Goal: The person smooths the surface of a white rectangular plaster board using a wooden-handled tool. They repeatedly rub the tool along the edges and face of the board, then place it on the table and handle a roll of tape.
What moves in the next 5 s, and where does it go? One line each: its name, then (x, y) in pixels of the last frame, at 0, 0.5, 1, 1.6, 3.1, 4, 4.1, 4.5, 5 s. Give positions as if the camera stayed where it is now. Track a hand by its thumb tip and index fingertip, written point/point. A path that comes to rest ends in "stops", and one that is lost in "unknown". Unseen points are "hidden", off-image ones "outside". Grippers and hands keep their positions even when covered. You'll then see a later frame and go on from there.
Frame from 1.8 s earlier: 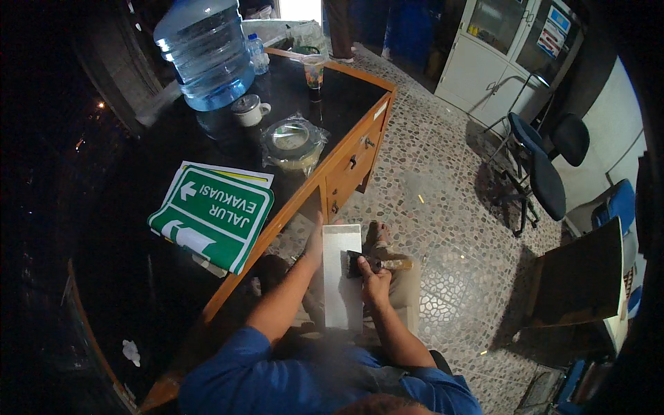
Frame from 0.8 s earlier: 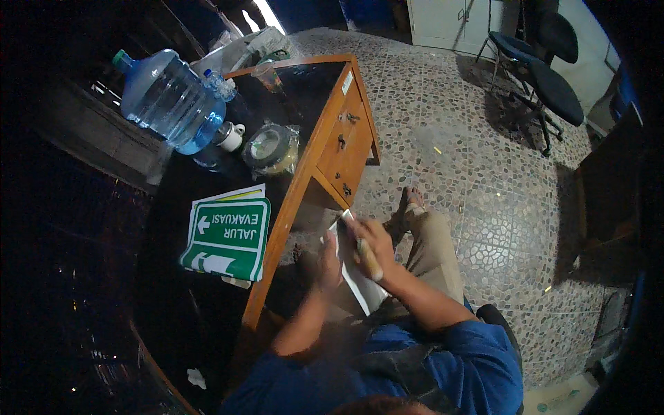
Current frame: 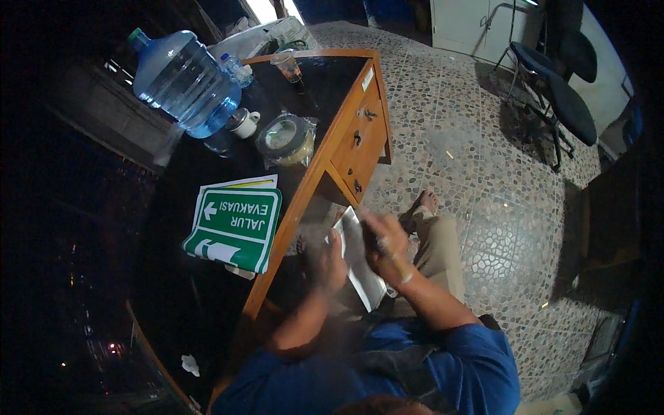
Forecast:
white rectangular board: (357, 259) (357, 262) (353, 259) (358, 266) (358, 259) (356, 262) (346, 241) (359, 262) (355, 264)
wooden-handled metal scraper: (382, 245) (379, 221) (391, 225) (372, 237) (389, 227) (364, 255) (358, 273) (369, 247) (367, 254)
left hand: (332, 232)/(342, 223) (335, 255)/(320, 232) (306, 233)/(334, 216) (313, 233)/(350, 220) (310, 238)/(350, 223) (315, 234)/(355, 216) (311, 230)/(355, 216) (318, 230)/(358, 213) (314, 233)/(358, 215)
right hand: (368, 232)/(362, 212) (365, 214)/(366, 205) (366, 232)/(365, 242) (357, 238)/(354, 213) (372, 233)/(367, 246) (356, 255)/(347, 227) (355, 264)/(342, 241) (361, 247)/(352, 221) (359, 257)/(350, 230)

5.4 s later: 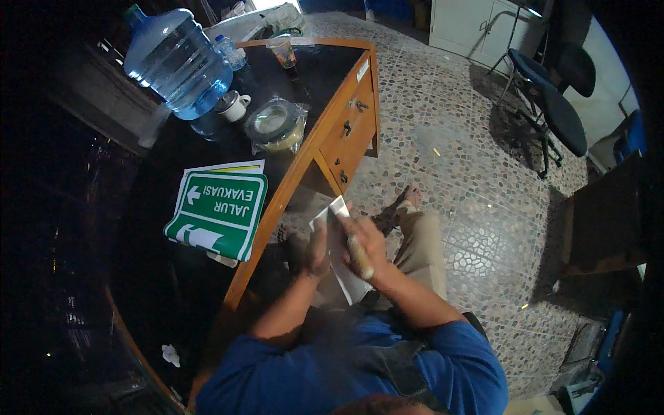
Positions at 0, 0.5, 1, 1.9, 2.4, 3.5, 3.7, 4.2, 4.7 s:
white rectangular board: (338, 252) (338, 252) (339, 251) (332, 229) (337, 250) (377, 224) (381, 230) (395, 228) (412, 219)
wooden-handled metal scraper: (352, 241) (352, 242) (352, 243) (341, 265) (353, 241) (402, 214) (410, 217) (424, 214) (444, 204)
left hand: (316, 218)/(343, 206) (311, 219)/(338, 211) (310, 223)/(333, 200) (296, 231)/(340, 202) (311, 220)/(339, 209) (330, 193)/(332, 198) (343, 193)/(343, 198) (326, 199)/(325, 198) (349, 217)/(341, 208)
right hand: (346, 246)/(341, 215) (344, 242)/(338, 216) (346, 251)/(340, 218) (334, 261)/(325, 239) (344, 240)/(339, 219) (399, 222)/(398, 199) (409, 229)/(406, 206) (424, 223)/(421, 202) (440, 205)/(440, 196)

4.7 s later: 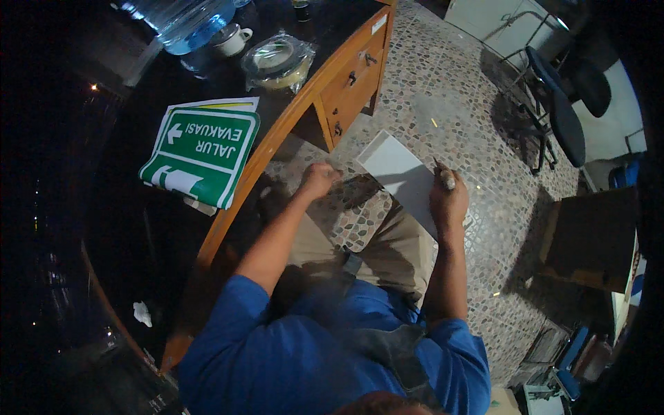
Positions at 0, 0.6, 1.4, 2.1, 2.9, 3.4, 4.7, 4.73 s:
white rectangular board: (408, 184) (390, 167) (312, 157) (249, 141) (248, 142) (238, 151) (234, 175) (235, 175)
wooden-handled metal scraper: (444, 174) (435, 174) (396, 161) (355, 237) (380, 218) (356, 241) stops
left hand: (337, 172)/(330, 162) (354, 204)/(358, 178) (334, 189)/(351, 172) (279, 174)/(290, 121) (270, 167)/(281, 128) (264, 184)/(285, 127) (278, 209)/(288, 132) (279, 208)/(289, 132)
right hand: (439, 175)/(440, 166) (418, 165)/(422, 169) (390, 147)/(359, 163) (341, 231)/(336, 204) (356, 205)/(355, 188) (346, 235)/(340, 209) stops

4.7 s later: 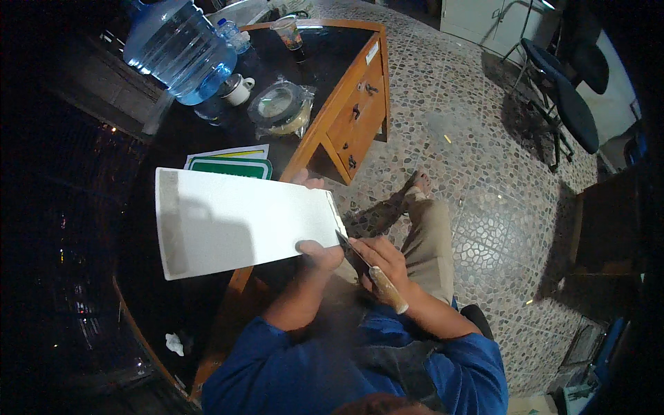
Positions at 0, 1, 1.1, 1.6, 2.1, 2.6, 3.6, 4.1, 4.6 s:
white rectangular board: (252, 221) (222, 181) (222, 183) (224, 183) (226, 179) (227, 175) (232, 172) stops
wooden-handled metal scraper: (370, 269) (326, 244) (328, 249) (345, 255) (341, 244) (340, 239) (342, 222) stops
left hand: (292, 248)/(298, 177) (228, 183)/(229, 157) (230, 186)/(229, 158) (244, 189)/(239, 159) (247, 184)/(247, 160) (246, 183)/(247, 158) (248, 180)/(245, 154) (246, 182)/(246, 155) (253, 186)/(253, 155)
right hand: (360, 269)/(351, 241) (322, 244)/(305, 219) (322, 245)/(307, 220) (332, 248)/(315, 223) (334, 243)/(319, 218) (334, 238)/(322, 215) (333, 231)/(321, 211) (335, 222)/(321, 208) (334, 224)/(323, 208)

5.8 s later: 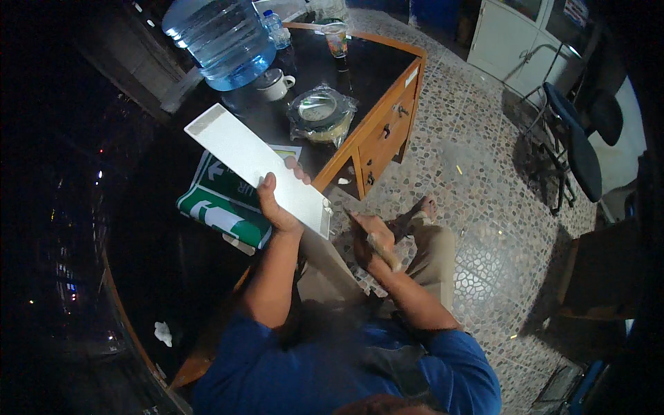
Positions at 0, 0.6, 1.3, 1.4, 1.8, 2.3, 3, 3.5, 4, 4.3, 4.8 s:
wooden-handled metal scraper: (370, 239) (371, 238) (354, 251) (363, 224) (359, 262) (358, 238) (363, 260) (363, 263) (356, 255) (357, 247) (353, 250)
right hand: (354, 231)/(349, 216) (350, 229)/(347, 217) (340, 238)/(336, 225) (343, 235)/(338, 221) (338, 242)/(333, 233) (342, 230)/(334, 220) (340, 242)/(335, 231) (349, 255)/(339, 243) (342, 240)/(335, 231) (342, 240)/(332, 222) (338, 233)/(333, 221)

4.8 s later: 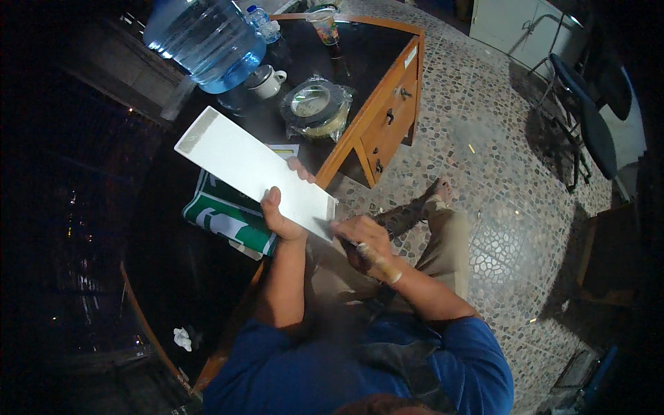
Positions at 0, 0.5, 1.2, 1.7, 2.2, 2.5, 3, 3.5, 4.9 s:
white rectangular board: (258, 172) (257, 172) (260, 173) (257, 172) (250, 179) (253, 184) (253, 187) (237, 182) (240, 188)
wooden-handled metal scraper: (362, 248) (364, 242) (370, 220) (365, 252) (376, 238) (376, 228) (379, 244) (362, 253) (372, 264)
left hand: (268, 193)/(274, 151) (269, 192)/(275, 151) (277, 195)/(280, 152) (277, 195)/(279, 152) (270, 206)/(275, 161) (272, 202)/(276, 163) (247, 192)/(264, 160) (247, 205)/(249, 155) (248, 213)/(251, 160)
right hand: (346, 230)/(339, 219) (346, 235)/(341, 221) (352, 222)/(348, 213) (346, 233)/(339, 224) (348, 223)/(343, 214) (350, 220)/(342, 207) (354, 236)/(344, 219) (349, 239)/(332, 214) (355, 250)/(336, 228)

